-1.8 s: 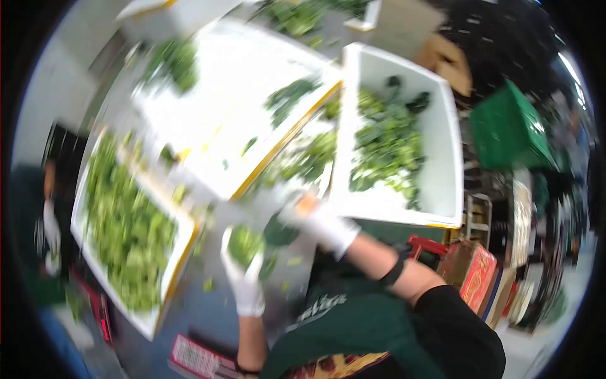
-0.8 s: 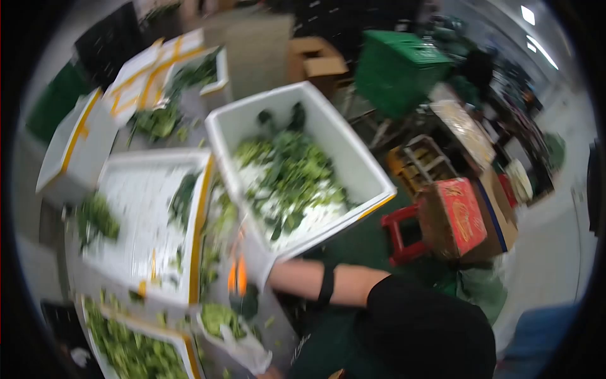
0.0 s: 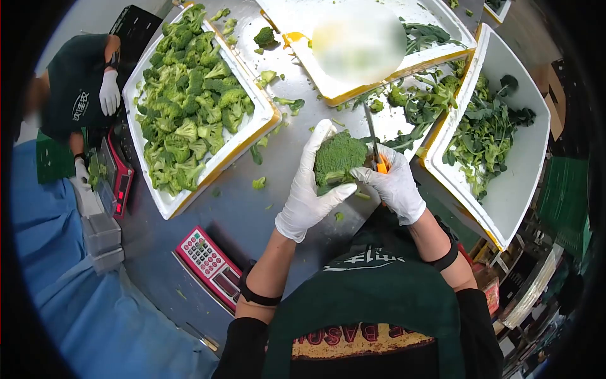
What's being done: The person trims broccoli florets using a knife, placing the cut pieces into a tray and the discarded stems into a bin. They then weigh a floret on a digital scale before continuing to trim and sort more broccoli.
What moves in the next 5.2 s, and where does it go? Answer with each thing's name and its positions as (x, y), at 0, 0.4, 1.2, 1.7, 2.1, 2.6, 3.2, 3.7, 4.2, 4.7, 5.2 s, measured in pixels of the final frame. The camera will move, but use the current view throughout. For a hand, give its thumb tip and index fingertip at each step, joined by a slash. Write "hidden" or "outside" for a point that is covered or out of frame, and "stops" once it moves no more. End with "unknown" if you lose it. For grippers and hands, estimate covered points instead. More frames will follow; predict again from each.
orange utility knife: (378, 159) (378, 160) (371, 153) (380, 149) (417, 164) (402, 175) (376, 170) (372, 172) (354, 183) (361, 170) (356, 183)
small broccoli head: (340, 161) (346, 155) (335, 145) (357, 170) (350, 149) (367, 146) (342, 160) (333, 166) (294, 172) (295, 176) (284, 162)
left hand: (347, 179)/(333, 130) (340, 165)/(329, 127) (351, 151)/(324, 117) (371, 168)/(348, 136) (352, 157)/(344, 128) (371, 162)/(357, 120) (356, 187)/(319, 127) (354, 200)/(309, 135) (293, 189)/(280, 139) (297, 190)/(280, 144) (288, 167)/(270, 150)
right hand: (351, 170)/(353, 156) (355, 159)/(353, 152) (352, 159)/(359, 136) (370, 156)/(378, 147) (427, 129)/(416, 136) (385, 164)/(377, 156) (354, 176)/(352, 159) (347, 175)/(347, 149) (334, 186)/(330, 170) (334, 169)/(329, 154) (339, 187)/(339, 172)

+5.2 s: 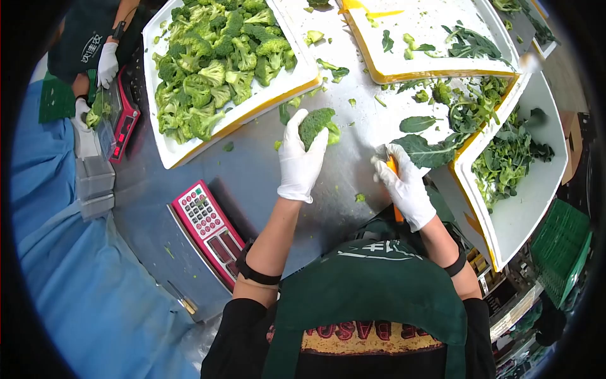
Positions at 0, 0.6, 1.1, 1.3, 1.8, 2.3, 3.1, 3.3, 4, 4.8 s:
orange utility knife: (392, 169) (363, 172) (358, 170) (351, 165) (371, 165) (372, 174) (373, 160) (361, 174) (353, 172) (367, 164)
small broccoli head: (318, 128) (325, 135) (327, 138) (327, 141) (320, 150) (337, 146) (329, 136) (328, 134) (331, 143) (318, 148)
left hand: (322, 134)/(306, 112) (323, 143)/(313, 117) (322, 149)/(316, 119) (322, 152)/(316, 122) (317, 163)/(309, 132) (332, 163)/(321, 128) (329, 147)/(313, 123) (330, 145)/(313, 124) (331, 154)/(319, 132) (326, 157)/(308, 131)
right hand: (374, 168)/(376, 152) (364, 178)/(370, 178) (359, 178)/(365, 176) (355, 178)/(359, 177) (367, 171)/(370, 171) (356, 155)/(348, 145) (367, 165)/(365, 161) (364, 181)/(368, 175) (361, 180)/(366, 180) (365, 171)/(367, 170)

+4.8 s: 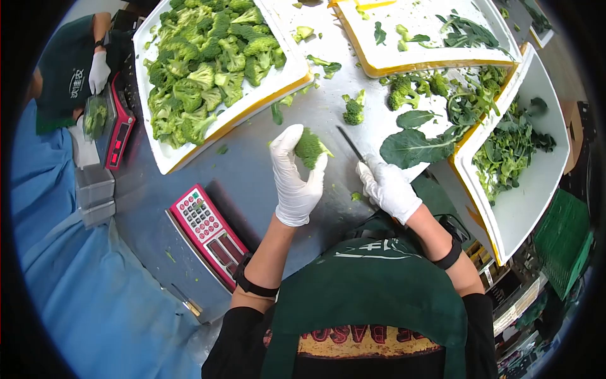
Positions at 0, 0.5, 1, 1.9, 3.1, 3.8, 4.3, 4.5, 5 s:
orange utility knife: (363, 161) (377, 157) (396, 161) (407, 156) (388, 150) (435, 151) (416, 136) (424, 141) (423, 144)
small broccoli head: (311, 148) (331, 152) (336, 156) (315, 144) hidden hidden hidden hidden hidden
branched broccoli floret: (402, 92) (402, 92) (402, 92) (402, 92) (402, 92) (409, 89) (389, 120) (376, 127) (331, 99)
slim broccoli floret: (353, 109) (353, 109) (353, 109) (353, 109) (358, 130) hidden hidden hidden hidden
left hand: (320, 156)/(299, 131) (336, 163)/(321, 133) (328, 160)/(324, 119) (298, 139)/(296, 122) (358, 139)/(359, 122) (409, 112)/(421, 87) (399, 129)/(402, 102) (389, 132)/(393, 103) (319, 92)/(340, 82)
right hand: (361, 169)/(364, 168) (348, 157)/(347, 152) (384, 143)/(374, 140) (396, 149)/(400, 140) (387, 157)/(384, 147) (420, 136)/(416, 134) (418, 138)/(418, 120) (421, 132)/(419, 122) (406, 134)/(402, 132)

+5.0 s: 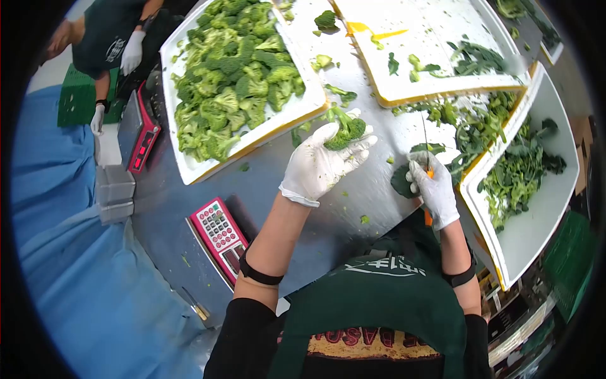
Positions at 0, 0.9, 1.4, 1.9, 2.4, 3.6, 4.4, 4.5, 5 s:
orange utility knife: (429, 172) (466, 161) (467, 155) (498, 132) (438, 187) (400, 197) (387, 182) (390, 180) (398, 181)
large broccoli head: hidden outside outside (470, 21) (405, 166) (355, 182) (358, 181) (357, 179) (340, 173)
left hand: (332, 125)/(352, 114) outside outside (459, 33)/(441, 3) (398, 204)/(385, 128) (349, 191)/(343, 153) (368, 207)/(349, 157) (365, 203)/(348, 155) (343, 181)/(330, 147)
right hand: (413, 163)/(409, 161) (454, 152)/(447, 148) (454, 149)/(446, 148) (480, 117)/(475, 102) (423, 175)/(419, 160) (396, 170)/(389, 160) (366, 191)/(362, 168) (366, 186)/(364, 167) (374, 182)/(386, 157)

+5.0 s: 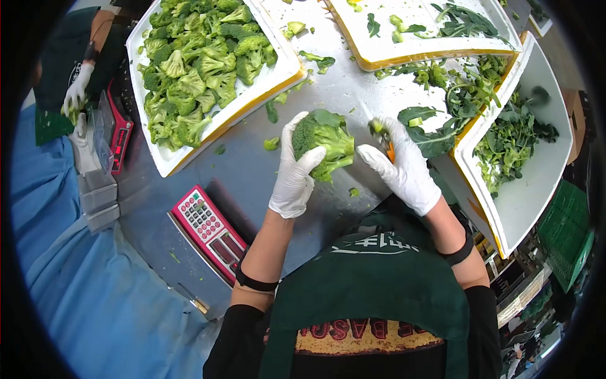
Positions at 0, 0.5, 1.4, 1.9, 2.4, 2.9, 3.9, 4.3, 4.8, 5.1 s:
orange utility knife: (388, 149) (372, 161) (379, 162) (381, 153) (411, 132) (459, 128) (390, 155) (390, 158) (388, 157) (373, 163)
large broccoli head: (322, 144) (320, 138) (333, 143) (345, 154) (360, 152) (343, 147) (342, 141) (336, 142) (314, 136) (308, 128)
pointed broccoli leaf: hidden hidden (350, 98) (359, 80) (395, 76) hidden hidden hidden hidden hidden
left hand: (327, 153)/(309, 116) (340, 158)/(309, 112) (344, 168)/(314, 113) (357, 176)/(319, 125) (370, 194)/(329, 119) (366, 178)/(315, 113) (357, 185)/(309, 110) (353, 184)/(308, 108) (330, 173)/(288, 109) (314, 156)/(288, 106)
right hand: (362, 151)/(373, 123) (362, 161)/(377, 162) (347, 170)/(349, 134) (372, 141)/(363, 123) (379, 121)/(386, 124) (482, 82)/(455, 70) (364, 147)/(370, 124) (358, 151)/(366, 130) (369, 152)/(374, 132) (375, 170)/(374, 156)

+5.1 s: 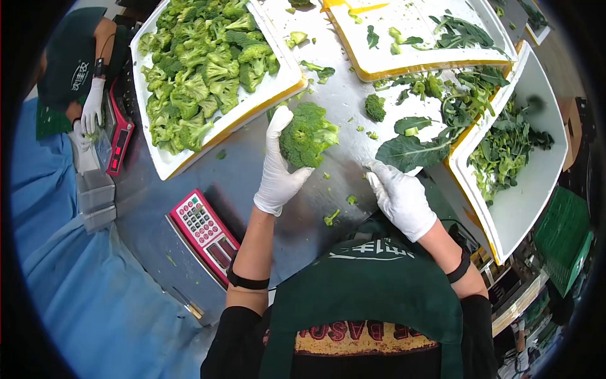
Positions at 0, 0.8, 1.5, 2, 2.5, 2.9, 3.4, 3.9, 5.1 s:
orange utility knife: (369, 171) (352, 151) (365, 161) (362, 170) (361, 166) (353, 173) (350, 172) hidden (407, 187)
large broccoli head: (308, 135) (324, 142) (306, 151) (300, 145) (300, 147) (302, 150) (318, 155) (337, 160) (306, 137)
left hand: (313, 163)/(289, 113) (313, 165)/(316, 124) (315, 182)/(284, 123) (307, 167)/(283, 125) (310, 159)/(284, 132) (317, 164)/(282, 134) (335, 178)/(295, 134) (349, 180)/(315, 138) (341, 165)/(342, 144)
right hand: (371, 176)/(370, 163) (353, 158)/(359, 157) (355, 161)/(358, 149) (361, 179)/(364, 165) (355, 172)/(362, 157) (349, 177)/(355, 168) (350, 176)/(358, 176) (360, 177)/(367, 175) (397, 191)/(401, 189)

